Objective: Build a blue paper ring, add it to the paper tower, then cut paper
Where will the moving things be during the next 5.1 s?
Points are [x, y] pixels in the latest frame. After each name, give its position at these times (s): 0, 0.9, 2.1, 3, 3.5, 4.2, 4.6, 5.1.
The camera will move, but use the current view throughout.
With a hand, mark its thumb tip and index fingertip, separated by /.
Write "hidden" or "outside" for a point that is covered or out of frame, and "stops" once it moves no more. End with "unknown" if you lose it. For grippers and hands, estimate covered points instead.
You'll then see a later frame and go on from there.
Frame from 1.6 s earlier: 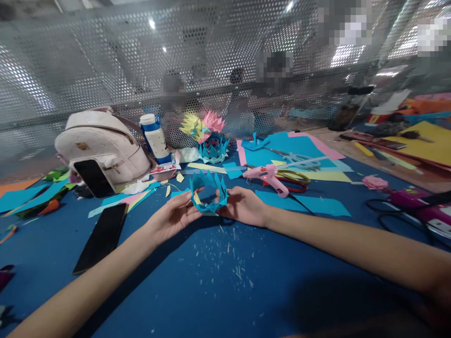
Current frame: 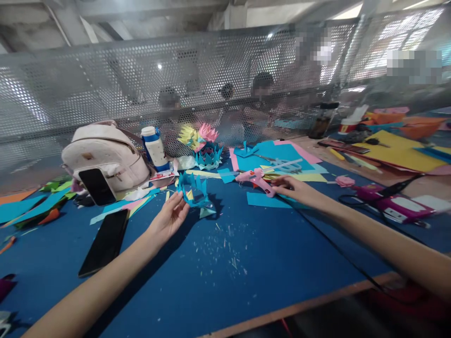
blue spiky paper ring: hidden [189, 190] [202, 207] [201, 204] stops
pink hot glue gun: [256, 179] [243, 169] [233, 205] [233, 204] [231, 202] [233, 202] [232, 203] [232, 208]
right hand: [271, 188]/[270, 183] [240, 180]/[238, 182] [233, 214]/[241, 215] [234, 213]/[242, 213] [233, 212]/[243, 212] [233, 212]/[242, 213] [233, 213]/[242, 214] [234, 218]/[243, 218]

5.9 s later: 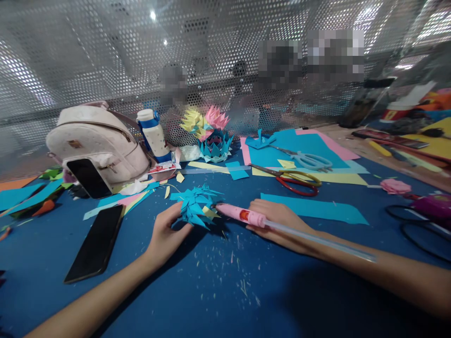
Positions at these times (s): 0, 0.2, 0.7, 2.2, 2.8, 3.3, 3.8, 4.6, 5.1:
blue spiky paper ring: [199, 207] [198, 205] [188, 196] [171, 194] [171, 190] [169, 192] stops
pink hot glue gun: [245, 215] [243, 213] [249, 205] [279, 182] stops
small light blue folded paper triangle: hidden hidden [209, 215] [209, 215] [209, 215] [208, 218] [207, 220] [197, 211] [196, 209]
left hand: [195, 218]/[201, 216] [193, 216]/[198, 214] [190, 211]/[189, 207] [182, 206]/[179, 203] [181, 203]/[178, 202] [180, 204]/[176, 202] [179, 204]/[176, 202] [178, 202]/[175, 200] [178, 202]/[175, 199]
right hand: [245, 225]/[254, 225] [244, 223]/[254, 225] [251, 214]/[254, 214] [246, 232]/[243, 232] [206, 215]/[208, 213] [210, 219]/[210, 216] [209, 223]/[212, 215] [197, 213]/[198, 212] [199, 211]/[198, 212]

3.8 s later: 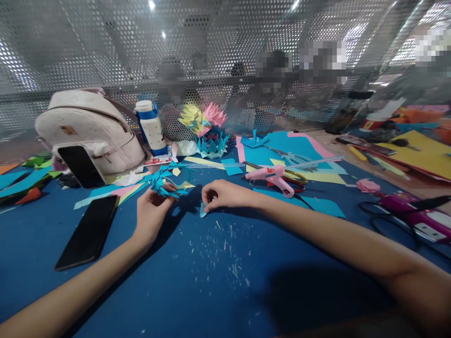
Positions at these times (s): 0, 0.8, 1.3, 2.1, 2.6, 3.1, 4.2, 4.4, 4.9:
blue spiky paper ring: [168, 182] [167, 182] [166, 182] [166, 181] [170, 182] [182, 187] [189, 192] stops
small light blue folded paper triangle: [203, 210] [195, 202] [193, 200] [197, 201] [203, 188] hidden hidden hidden hidden
left hand: [178, 194]/[174, 192] [177, 192]/[173, 190] [177, 191]/[174, 189] [177, 191]/[174, 189] [178, 195]/[176, 191] [185, 202]/[184, 199] [187, 195]/[182, 194] stops
right hand: [205, 213]/[208, 206] [195, 202]/[196, 203] [197, 201]/[195, 202] [201, 202]/[202, 200] [207, 189]/[207, 186] [206, 187]/[207, 195] [202, 201]/[197, 205] [201, 202]/[199, 207] [201, 203]/[201, 208]

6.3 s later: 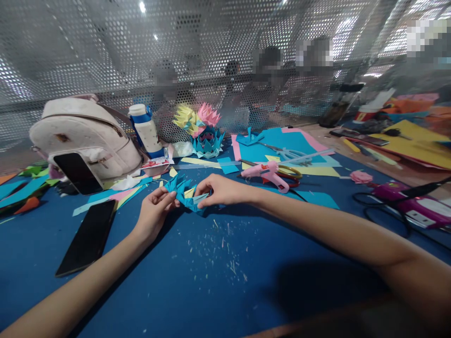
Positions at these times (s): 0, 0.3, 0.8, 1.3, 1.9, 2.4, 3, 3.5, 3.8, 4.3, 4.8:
blue spiky paper ring: [185, 193] [187, 194] [186, 196] [186, 196] [173, 192] [203, 220] [204, 217] [204, 219] [206, 222] [207, 222] [182, 189]
small light blue folded paper triangle: [199, 198] [200, 199] [197, 196] [195, 193] [192, 190] hidden hidden hidden hidden hidden hidden
left hand: [179, 194]/[171, 195] [186, 198]/[180, 200] [187, 198]/[180, 203] [187, 199]/[180, 202] [180, 206]/[179, 202] [187, 220]/[190, 225] [188, 223]/[192, 224] [189, 224]/[194, 227] [193, 224]/[187, 232] [192, 223]/[191, 230] [182, 205]/[182, 207]
right hand: [198, 208]/[196, 206] [198, 209]/[193, 205] [196, 206]/[194, 208] [196, 207]/[194, 209] [202, 179]/[205, 186] [200, 207]/[190, 201] [202, 203]/[207, 199] [203, 203]/[206, 200] [201, 205]/[206, 203] [195, 205]/[194, 202] [195, 196]/[192, 186]

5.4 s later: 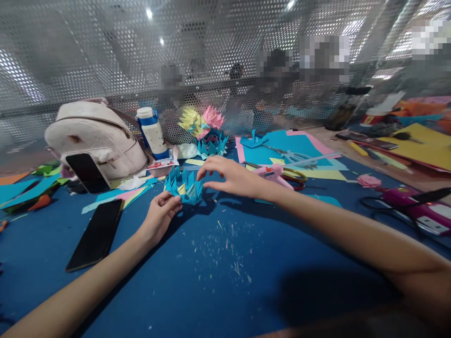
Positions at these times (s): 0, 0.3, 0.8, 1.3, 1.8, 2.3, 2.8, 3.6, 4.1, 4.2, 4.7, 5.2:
blue spiky paper ring: [184, 186] [185, 185] [189, 188] [192, 192] [197, 198] [199, 200] [199, 201] [196, 197] [193, 193] [191, 192] [183, 186] [183, 185]
left hand: [183, 196]/[170, 206] [183, 196]/[170, 204] [184, 199]/[175, 205] [190, 204]/[184, 205] [194, 213]/[189, 210] [196, 215]/[190, 212] [195, 214]/[191, 211] [194, 209]/[187, 209] [189, 205]/[183, 207] [189, 204]/[184, 205] [172, 195]/[172, 200] [185, 197]/[176, 206]
right hand: [204, 185]/[199, 183] [203, 185]/[197, 187] [209, 179]/[208, 182] [211, 179]/[205, 180] [210, 181]/[204, 182] [209, 179]/[200, 178] [206, 185]/[193, 186] [204, 193]/[195, 198] [203, 195]/[201, 200] [203, 194]/[205, 198] [199, 184]/[207, 193] [210, 201]/[210, 205]

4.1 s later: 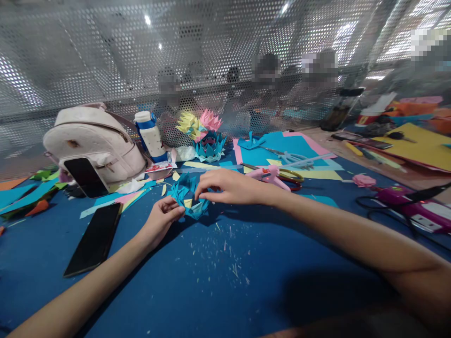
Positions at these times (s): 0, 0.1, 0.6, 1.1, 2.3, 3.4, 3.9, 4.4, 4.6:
blue spiky paper ring: [190, 195] [189, 194] [180, 189] [180, 187] [190, 204] [178, 189] [186, 193] [189, 194] [190, 194]
left hand: [187, 208]/[180, 209] [186, 207]/[182, 207] [169, 198]/[170, 203] [183, 200]/[174, 208] [193, 215]/[192, 219] [174, 196]/[166, 204] [182, 200]/[178, 206] unknown
right hand: [200, 197]/[198, 202] [200, 196]/[202, 201] [196, 186]/[204, 195] [207, 203]/[207, 207] [211, 210]/[230, 224] [219, 194]/[231, 217] [219, 194]/[229, 218] stops

